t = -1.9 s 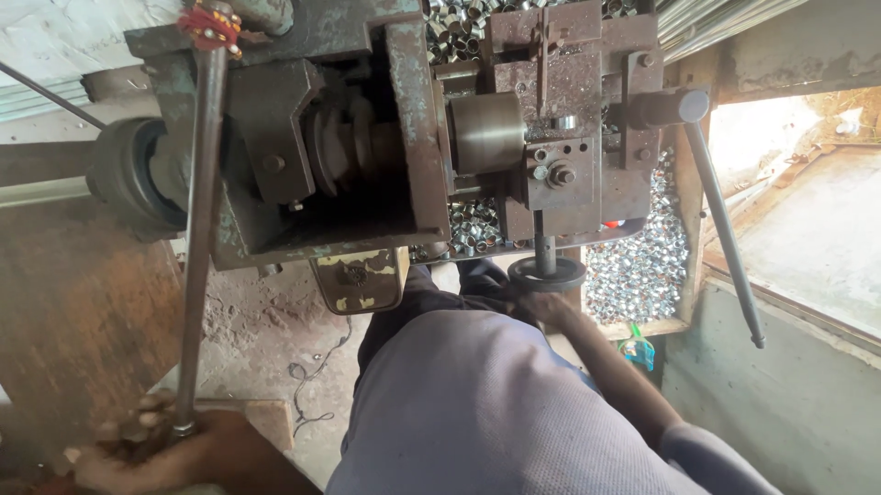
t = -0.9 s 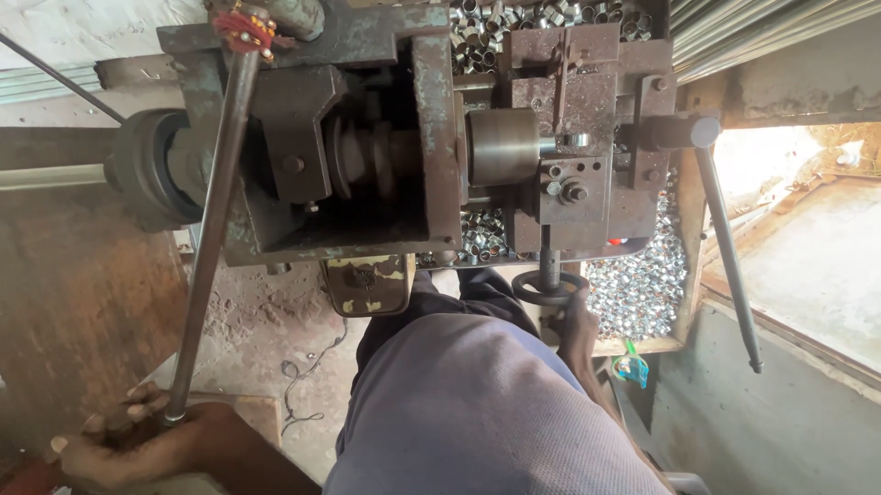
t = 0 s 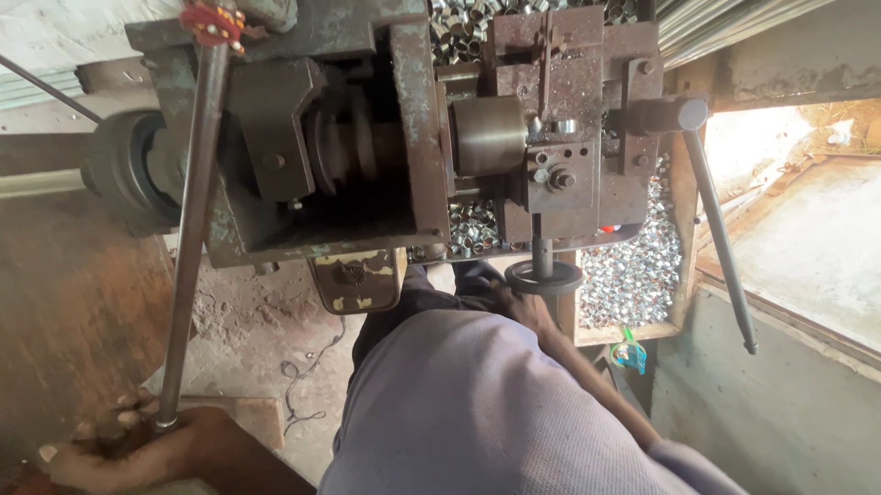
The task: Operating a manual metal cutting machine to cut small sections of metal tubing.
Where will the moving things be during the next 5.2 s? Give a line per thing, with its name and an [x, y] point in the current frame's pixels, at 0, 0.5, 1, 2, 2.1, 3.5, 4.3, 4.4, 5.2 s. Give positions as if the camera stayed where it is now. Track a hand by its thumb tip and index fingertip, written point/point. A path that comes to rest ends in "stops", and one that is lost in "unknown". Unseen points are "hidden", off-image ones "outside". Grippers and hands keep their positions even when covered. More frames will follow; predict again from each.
left hand: [57, 461]/[92, 426] [149, 394]/[112, 396] [92, 448]/[68, 441] [58, 460]/[92, 420] [70, 456]/[85, 424] [82, 436]/[51, 431] [103, 431]/[59, 430] [74, 449]/[71, 422] [126, 412]/[58, 445]
right hand: [513, 279]/[519, 281] [532, 296]/[521, 283] [548, 290]/[541, 287] [599, 273]/[562, 299] [573, 275]/[548, 298] [518, 291]/[513, 297] [567, 274]/[544, 286] [528, 280]/[519, 282] [509, 286]/[510, 281]

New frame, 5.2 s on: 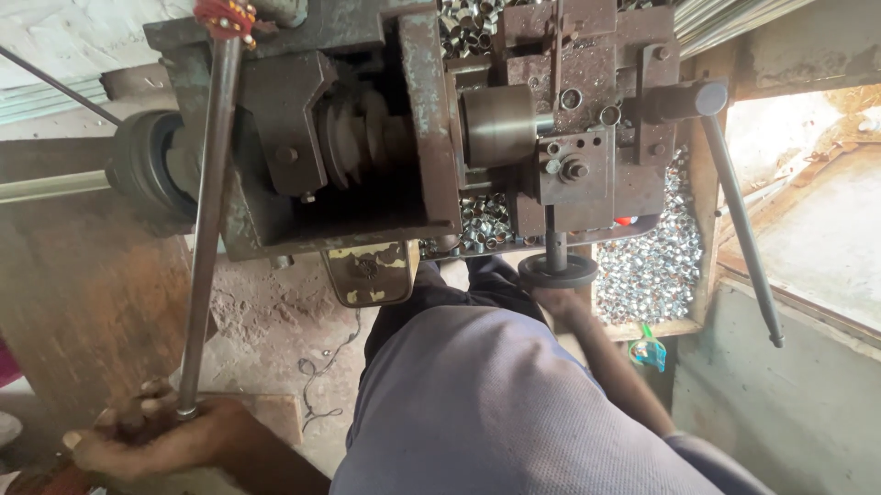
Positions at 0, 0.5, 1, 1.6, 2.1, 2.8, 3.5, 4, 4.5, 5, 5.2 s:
left hand: [151, 406]/[89, 436] [111, 431]/[76, 438] [116, 431]/[89, 428] [138, 405]/[85, 426] [164, 402]/[103, 435] [133, 411]/[81, 425] [128, 432]/[83, 428] [137, 410]/[88, 421] [160, 405]/[97, 424] [94, 434]/[95, 415] [84, 444]/[109, 409]
right hand: [525, 283]/[525, 278] [539, 283]/[528, 290] [623, 269]/[582, 298] [560, 277]/[552, 283] [530, 273]/[530, 272] [558, 275]/[544, 285] [614, 264]/[577, 291] [569, 285]/[559, 288] [532, 283]/[528, 272] [532, 284]/[533, 281] [586, 274]/[558, 292]

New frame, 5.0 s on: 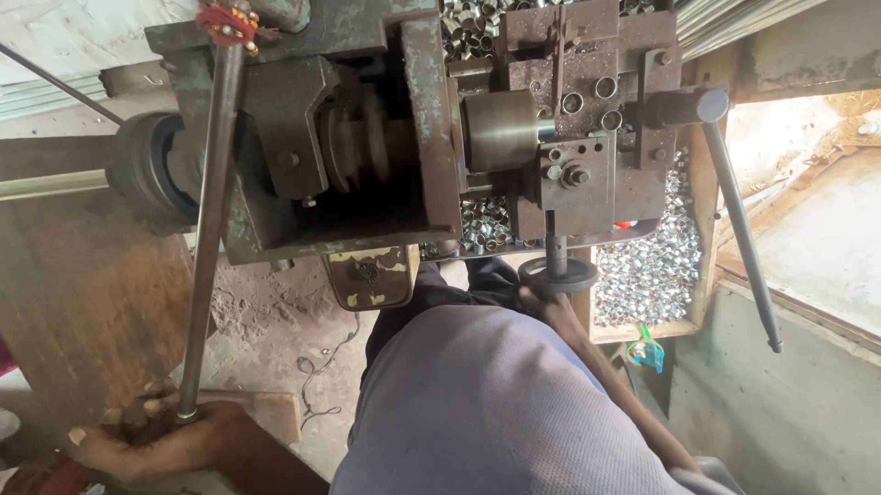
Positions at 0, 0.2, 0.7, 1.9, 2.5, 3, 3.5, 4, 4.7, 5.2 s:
left hand: [94, 437]/[95, 417] [84, 446]/[109, 411] [99, 443]/[107, 416] [80, 450]/[119, 410] [105, 437]/[98, 414] [84, 446]/[122, 411] [107, 444]/[111, 411] [160, 403]/[102, 432] [93, 445]/[128, 411] [125, 427]/[112, 412]
right hand: [533, 283]/[534, 281] [587, 273]/[559, 292] [624, 264]/[581, 289] [536, 295]/[533, 290] [587, 272]/[559, 278] [621, 264]/[581, 285] [569, 276]/[560, 274] [540, 280]/[527, 273] [577, 277]/[556, 288] [624, 267]/[584, 292]

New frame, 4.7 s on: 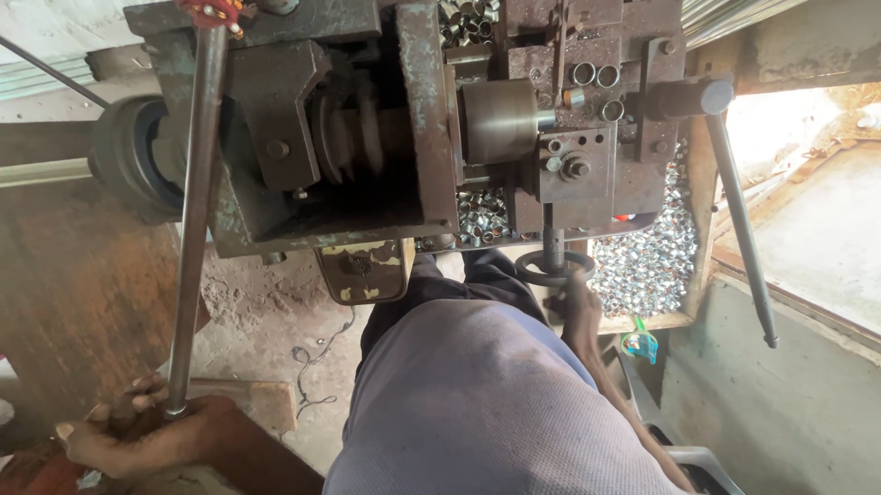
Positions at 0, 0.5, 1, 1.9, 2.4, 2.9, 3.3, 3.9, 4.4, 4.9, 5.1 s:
left hand: [75, 444]/[111, 409] [109, 425]/[95, 410] [107, 429]/[82, 413] [70, 441]/[98, 410] [65, 444]/[102, 414] [82, 450]/[85, 416] [85, 442]/[88, 410] [78, 435]/[82, 415] [65, 436]/[98, 413] [71, 446]/[101, 411] [78, 450]/[105, 408]
right hand: [572, 272]/[550, 282] [620, 261]/[579, 287] [557, 279]/[547, 277] [555, 277]/[546, 270] [600, 266]/[563, 268] [607, 260]/[568, 285] [558, 267]/[545, 270] [526, 278]/[523, 270] [525, 286]/[530, 275] [619, 262]/[574, 287] [609, 261]/[572, 287]

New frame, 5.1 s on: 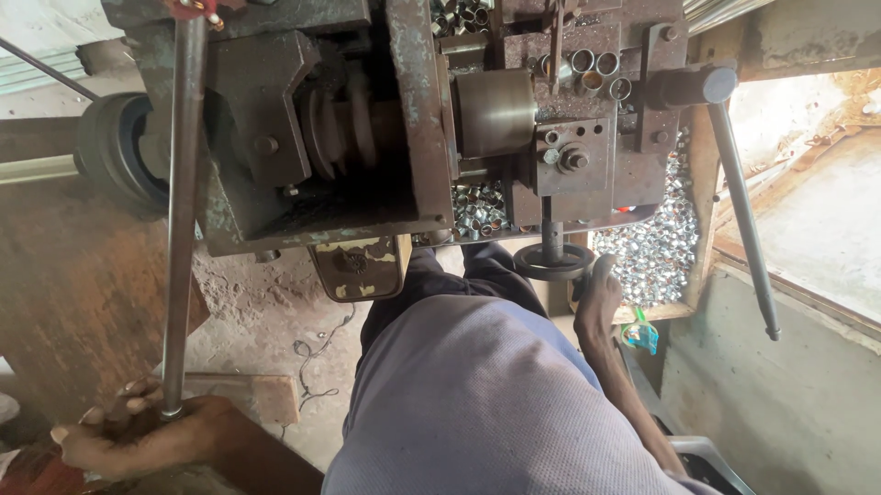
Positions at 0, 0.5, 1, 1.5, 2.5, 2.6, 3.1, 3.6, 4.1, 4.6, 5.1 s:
left hand: [75, 452]/[102, 409] [86, 452]/[101, 405] [76, 436]/[83, 415] [59, 446]/[98, 413] [72, 439]/[84, 414] [73, 442]/[83, 415] [142, 394]/[83, 428] [56, 448]/[105, 414] [60, 444]/[103, 414] [77, 451]/[103, 413] [104, 437]/[76, 420]
right hand: [609, 256]/[571, 283] [565, 280]/[550, 281] [527, 287]/[522, 265] [532, 277]/[528, 274] [533, 261]/[532, 263] [561, 265]/[550, 269] [527, 265]/[525, 264] [531, 273]/[526, 265] [613, 262]/[568, 276] [576, 256]/[553, 275] [540, 278]/[532, 279]

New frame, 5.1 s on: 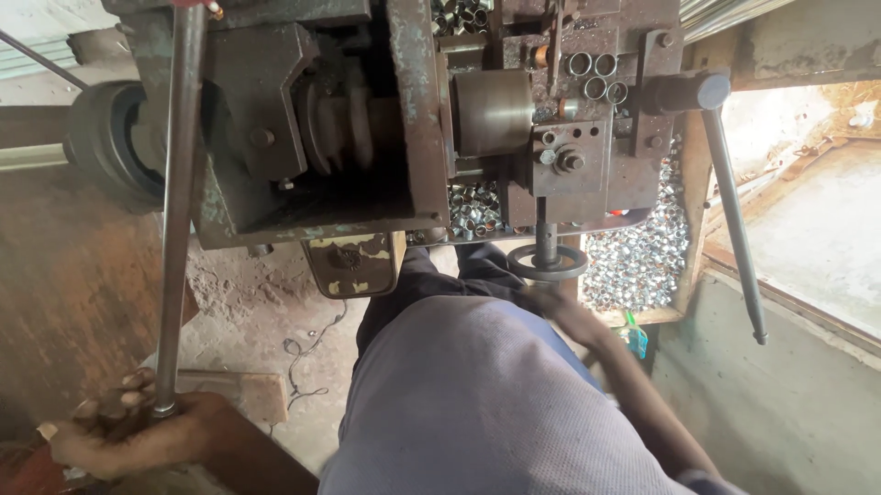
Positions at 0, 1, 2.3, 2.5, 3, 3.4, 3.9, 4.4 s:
left hand: [100, 431]/[71, 414] [56, 439]/[100, 405] [86, 430]/[87, 410] [145, 391]/[82, 424] [56, 440]/[85, 399] [59, 438]/[95, 407] [63, 431]/[83, 404] [104, 430]/[78, 415]
right hand: [540, 281]/[532, 281] [548, 276]/[538, 281] [526, 285]/[520, 271] [524, 278]/[518, 258] [544, 272]/[537, 270] [595, 263]/[557, 278] [615, 258]/[578, 287] [567, 275]/[554, 266]

